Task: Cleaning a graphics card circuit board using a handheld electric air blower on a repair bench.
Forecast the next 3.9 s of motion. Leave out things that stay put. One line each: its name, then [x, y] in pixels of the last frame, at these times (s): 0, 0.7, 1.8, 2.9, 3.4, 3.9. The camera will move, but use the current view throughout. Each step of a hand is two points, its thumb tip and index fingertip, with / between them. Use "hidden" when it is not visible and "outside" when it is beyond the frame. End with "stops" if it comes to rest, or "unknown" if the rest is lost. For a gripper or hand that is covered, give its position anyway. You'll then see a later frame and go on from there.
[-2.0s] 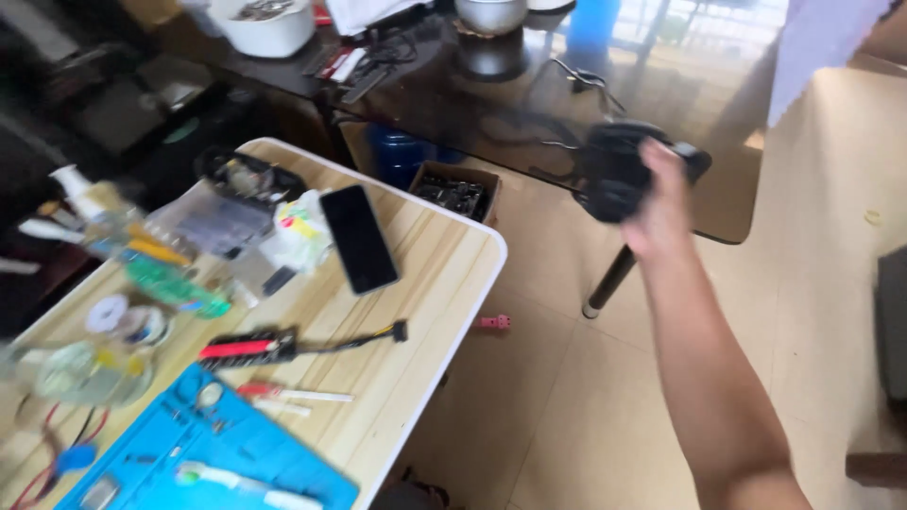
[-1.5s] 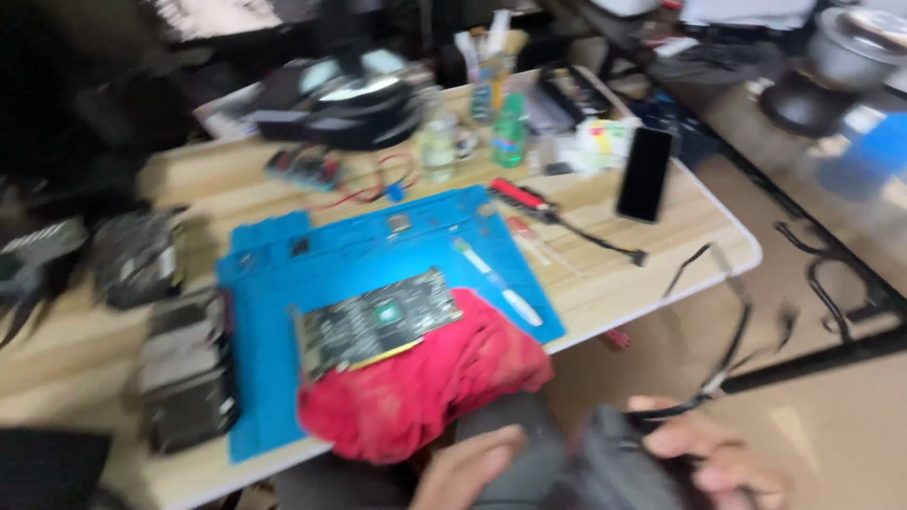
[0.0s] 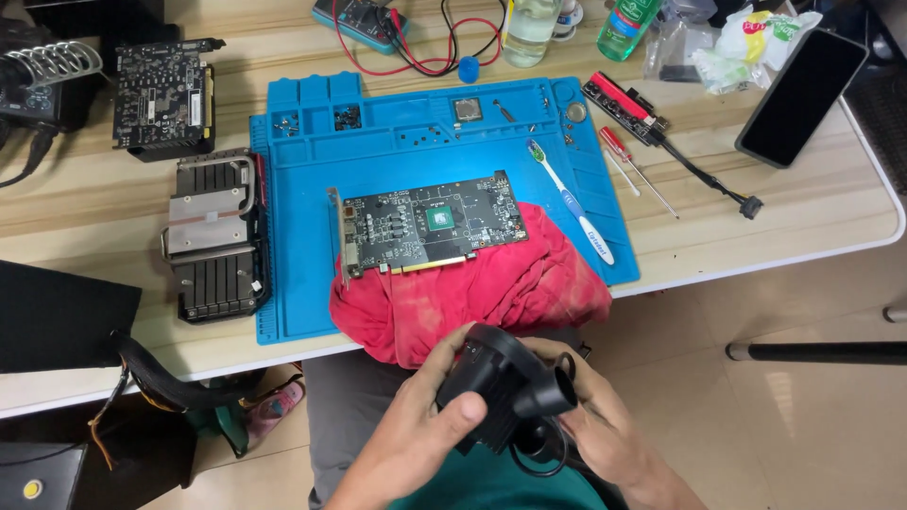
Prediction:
black electric air blower: [499, 385] [495, 377] [448, 397] [501, 390] [488, 402] [510, 396]
left hand: [474, 400]/[482, 328] [456, 386]/[464, 344] [395, 388]/[432, 348] [475, 403]/[491, 369] [456, 411]/[499, 381] [488, 363]/[514, 385]
right hand: [558, 387]/[514, 348] [541, 356]/[493, 371] [561, 405]/[548, 387] [540, 427]/[547, 373] [551, 413]/[537, 359] [565, 422]/[546, 337]

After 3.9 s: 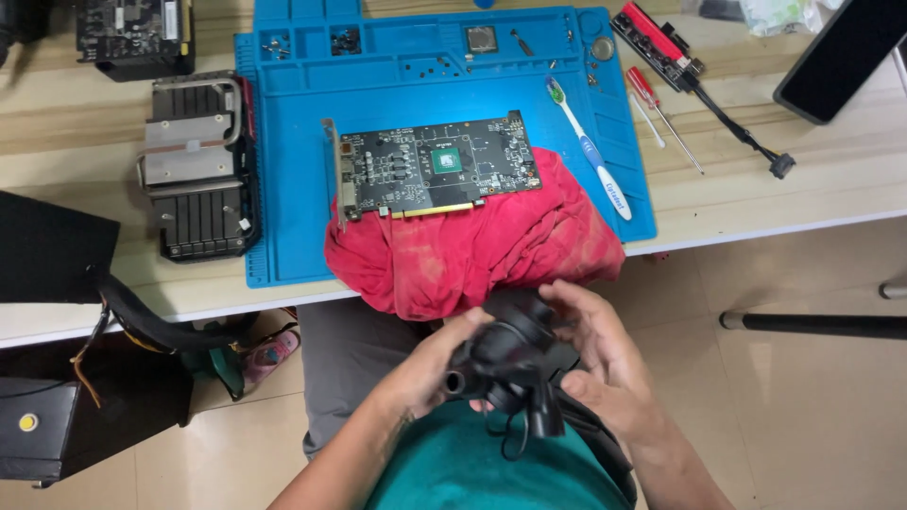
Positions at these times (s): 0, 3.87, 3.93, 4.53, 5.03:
black electric air blower: [507, 351] hidden hidden hidden [575, 143]
left hand: [486, 317]/[512, 341] outside outside outside outside

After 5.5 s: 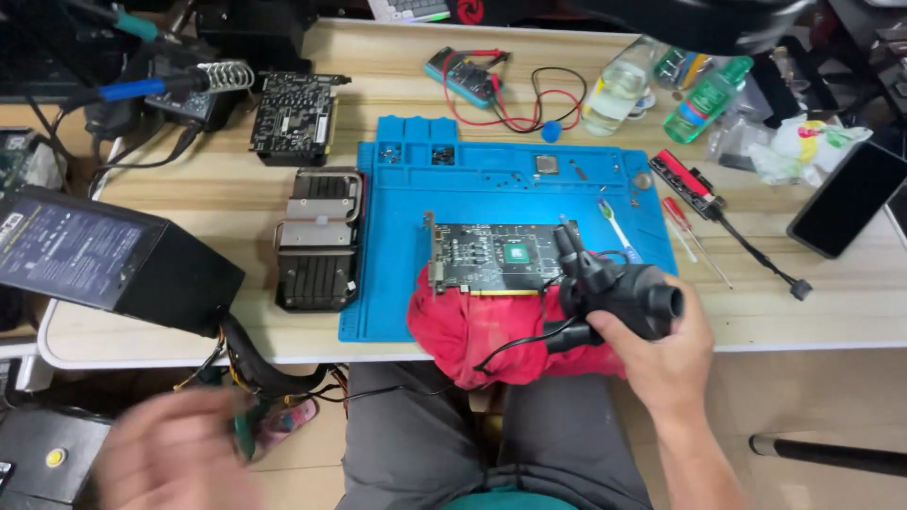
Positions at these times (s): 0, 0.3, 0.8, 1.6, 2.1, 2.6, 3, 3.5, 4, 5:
black electric air blower: [621, 297] [611, 327] [672, 356] [651, 336] [630, 362] [632, 379] [632, 374] [650, 366] [609, 392] [624, 370]
left hand: [184, 413]/[213, 398] [595, 384]/[575, 317] [552, 353]/[565, 361] [578, 380]/[581, 361] [584, 316]/[580, 319] [529, 270]/[526, 246] [611, 398]/[650, 365] [542, 368]/[575, 356] [553, 351]/[568, 374] [589, 347]/[599, 366]
right hand: [597, 315]/[644, 282] [578, 350]/[646, 298] [628, 371]/[715, 348] [616, 358]/[676, 313] [596, 396]/[644, 328] [645, 429]/[638, 338] [636, 409]/[626, 339] [661, 392]/[648, 331] [631, 438]/[643, 345] [655, 409]/[705, 362]

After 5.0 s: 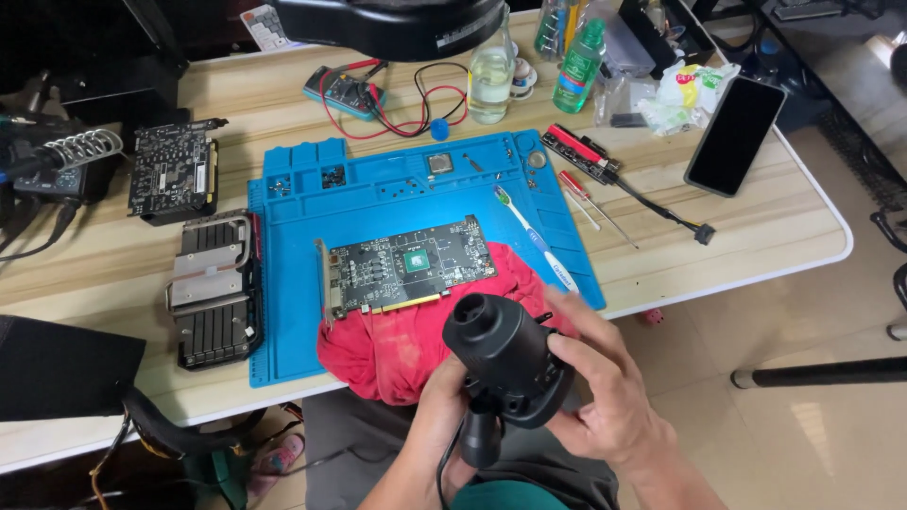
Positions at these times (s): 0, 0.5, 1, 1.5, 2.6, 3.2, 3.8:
black electric air blower: [506, 358] [538, 330] [560, 313] [548, 293] [542, 393] [526, 405] [587, 365]
left hand: [484, 340]/[495, 357] [484, 324]/[529, 338] [508, 314]/[551, 362] [500, 303]/[539, 309] [503, 346]/[498, 325] [482, 363]/[470, 322] [538, 358]/[488, 315]
right hand: [529, 394]/[554, 341] [517, 395]/[585, 313] [555, 355]/[607, 306] [535, 345]/[597, 283] [584, 271]/[522, 254] [540, 344]/[503, 303] [602, 429]/[575, 318]

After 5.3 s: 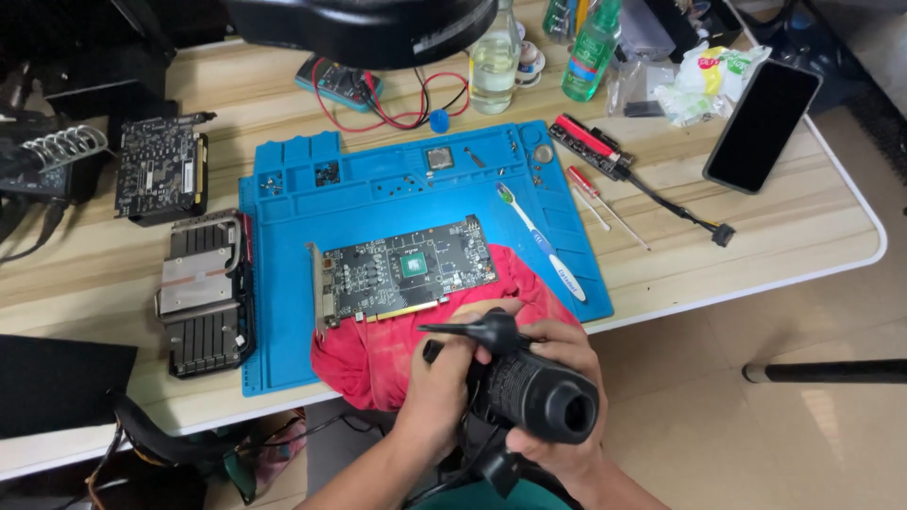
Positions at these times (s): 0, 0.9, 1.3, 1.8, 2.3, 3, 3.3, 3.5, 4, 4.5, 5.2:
black electric air blower: [533, 395] [532, 420] [550, 398] [499, 364] [518, 366] [551, 350] [572, 344] [582, 342] [566, 324] [550, 288] [502, 236]
left hand: [477, 319]/[516, 304] [504, 341]/[498, 334] [473, 331]/[533, 382] [472, 337]/[515, 349] [484, 343]/[537, 367] [509, 339]/[539, 360] [524, 337]/[570, 354] [528, 334]/[580, 347] [366, 348]/[363, 330] [318, 275]/[318, 267] [308, 307]/[308, 266]
right hand: [517, 442]/[537, 352] [532, 486]/[516, 384] [558, 460]/[546, 353] [513, 391]/[500, 320] [569, 393]/[547, 323] [578, 409]/[610, 332] [566, 429]/[632, 344] [582, 386]/[639, 329] [535, 361]/[625, 325] [532, 322]/[603, 294] [488, 276]/[558, 245]

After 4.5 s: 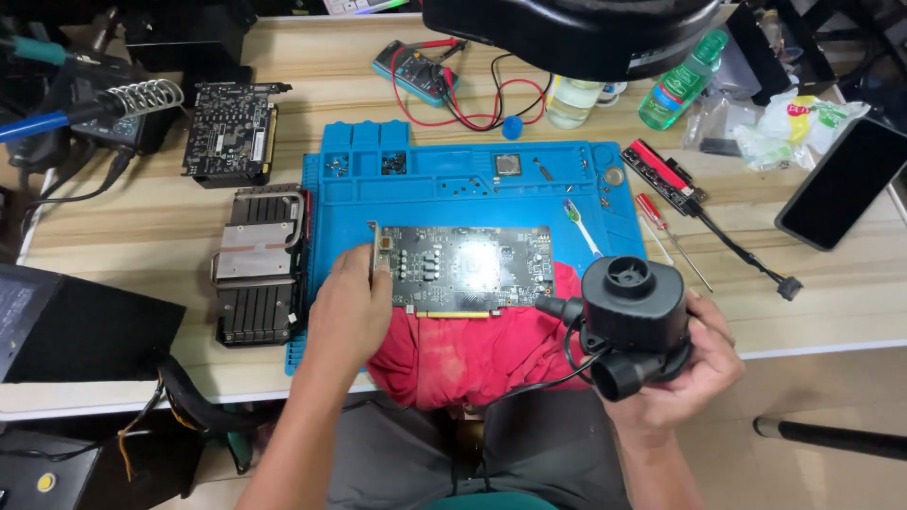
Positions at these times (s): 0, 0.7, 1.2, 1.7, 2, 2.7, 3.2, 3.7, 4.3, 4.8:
black electric air blower: [633, 317] [605, 259] [580, 243] [577, 244] [566, 260] [591, 288] [595, 307] [592, 297] [557, 281] [544, 275]
left hand: [382, 264]/[378, 256] [379, 297]/[377, 254] [378, 301]/[383, 261] [377, 299]/[381, 260] [375, 298]/[380, 259] [373, 305]/[378, 264] stops
right hand: [607, 348]/[694, 334] [579, 296]/[671, 278] [556, 295]/[649, 260] [552, 302]/[647, 256] [539, 306]/[633, 270] [565, 340]/[656, 305] [565, 361]/[658, 323] [561, 349]/[657, 313] [530, 329]/[624, 289] [516, 327]/[608, 284]

